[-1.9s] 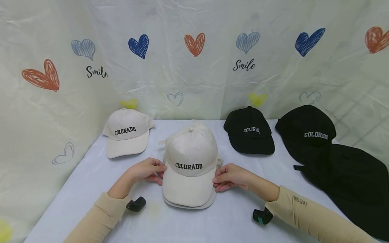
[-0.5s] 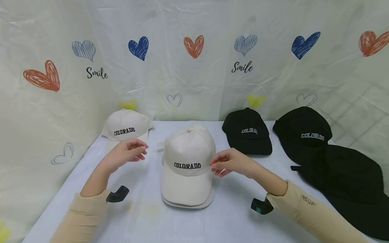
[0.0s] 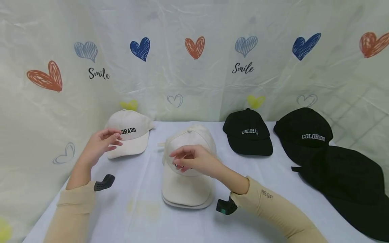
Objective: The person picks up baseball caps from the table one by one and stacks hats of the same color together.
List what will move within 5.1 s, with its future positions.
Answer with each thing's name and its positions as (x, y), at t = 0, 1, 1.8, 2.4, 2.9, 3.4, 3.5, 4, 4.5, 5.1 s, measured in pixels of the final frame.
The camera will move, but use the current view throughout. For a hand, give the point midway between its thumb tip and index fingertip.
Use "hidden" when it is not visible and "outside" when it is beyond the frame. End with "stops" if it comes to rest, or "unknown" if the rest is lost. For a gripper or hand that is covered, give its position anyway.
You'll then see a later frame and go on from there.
white COLORADO baseball cap: (128, 134) (128, 134) (126, 132) (125, 132) (125, 130) (122, 128) (122, 127) (120, 123) (119, 122) (120, 118)
left hand: (124, 135) (108, 143) (110, 145) (112, 146) (111, 144) (109, 141) (109, 140) (105, 137) (101, 136) (99, 131)
right hand: (178, 160) (137, 144) (146, 140) (147, 139) (148, 140) (145, 139) (145, 138) (144, 135) stops

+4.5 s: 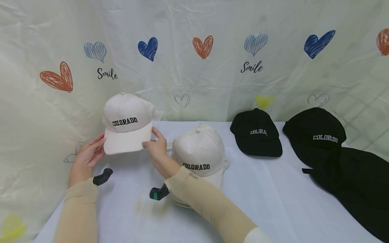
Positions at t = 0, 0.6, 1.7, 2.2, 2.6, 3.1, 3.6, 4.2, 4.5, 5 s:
white COLORADO baseball cap: (128, 122) (129, 118) (142, 110) (157, 106) (166, 106) (181, 106) (191, 108) (199, 114) (200, 117) (202, 122)
left hand: (110, 136) (108, 131) (122, 124) (135, 120) (144, 120) (157, 119) (167, 120) (175, 126) (177, 128) (180, 132)
right hand: (152, 136) (152, 135) (170, 127) (187, 123) (196, 123) (212, 123) (223, 127) (229, 133) (230, 135) (231, 140)

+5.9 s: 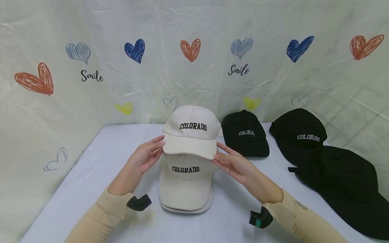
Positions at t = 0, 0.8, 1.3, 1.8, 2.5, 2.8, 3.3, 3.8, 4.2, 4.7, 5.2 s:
white COLORADO baseball cap: (191, 130) (193, 140) (193, 142) (191, 143) (188, 151) (186, 154) (187, 154) (186, 159) (185, 164) (186, 167) (186, 168)
left hand: (169, 139) (170, 146) (168, 148) (167, 152) (167, 153) (166, 156) (167, 152) (165, 158) (166, 162) (167, 167) (167, 169)
right hand: (222, 149) (223, 160) (224, 155) (222, 154) (218, 164) (217, 168) (216, 164) (216, 166) (216, 170) (217, 174) (217, 174)

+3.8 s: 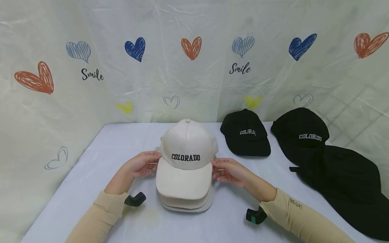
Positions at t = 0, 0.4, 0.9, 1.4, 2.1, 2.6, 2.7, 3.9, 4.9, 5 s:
white COLORADO baseball cap: (186, 159) (186, 163) (187, 167) (186, 167) (184, 168) stops
left hand: (166, 157) (166, 161) (168, 166) (168, 168) (165, 172) (163, 174) (163, 174) (211, 155) (260, 127) (257, 127)
right hand: (216, 166) (216, 170) (218, 173) (217, 174) (214, 171) (213, 170) (214, 171) (245, 153) (274, 132) (274, 131)

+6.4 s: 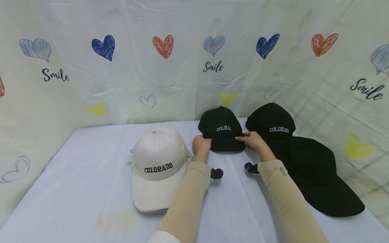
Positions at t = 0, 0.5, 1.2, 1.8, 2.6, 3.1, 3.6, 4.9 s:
black COLORADO baseball cap: (222, 129) (222, 129) (225, 127) (226, 127) (228, 133) (230, 138) (231, 145) (232, 161)
left hand: (213, 140) (213, 139) (215, 138) (216, 140) (216, 148) (217, 154) (219, 161) (216, 171)
right hand: (245, 136) (247, 135) (249, 134) (251, 133) (255, 136) (257, 141) (258, 147) (260, 164)

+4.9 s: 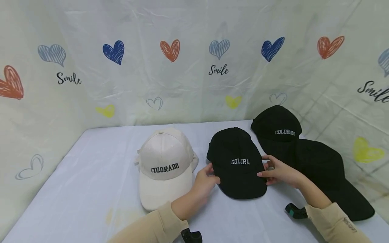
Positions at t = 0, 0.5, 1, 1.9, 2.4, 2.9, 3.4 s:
left hand: (221, 173) (221, 173) (222, 173) (223, 166) (227, 158) (248, 153) (270, 161)
right hand: (266, 166) (266, 169) (265, 169) (266, 167) (265, 162) (277, 155) (298, 150)

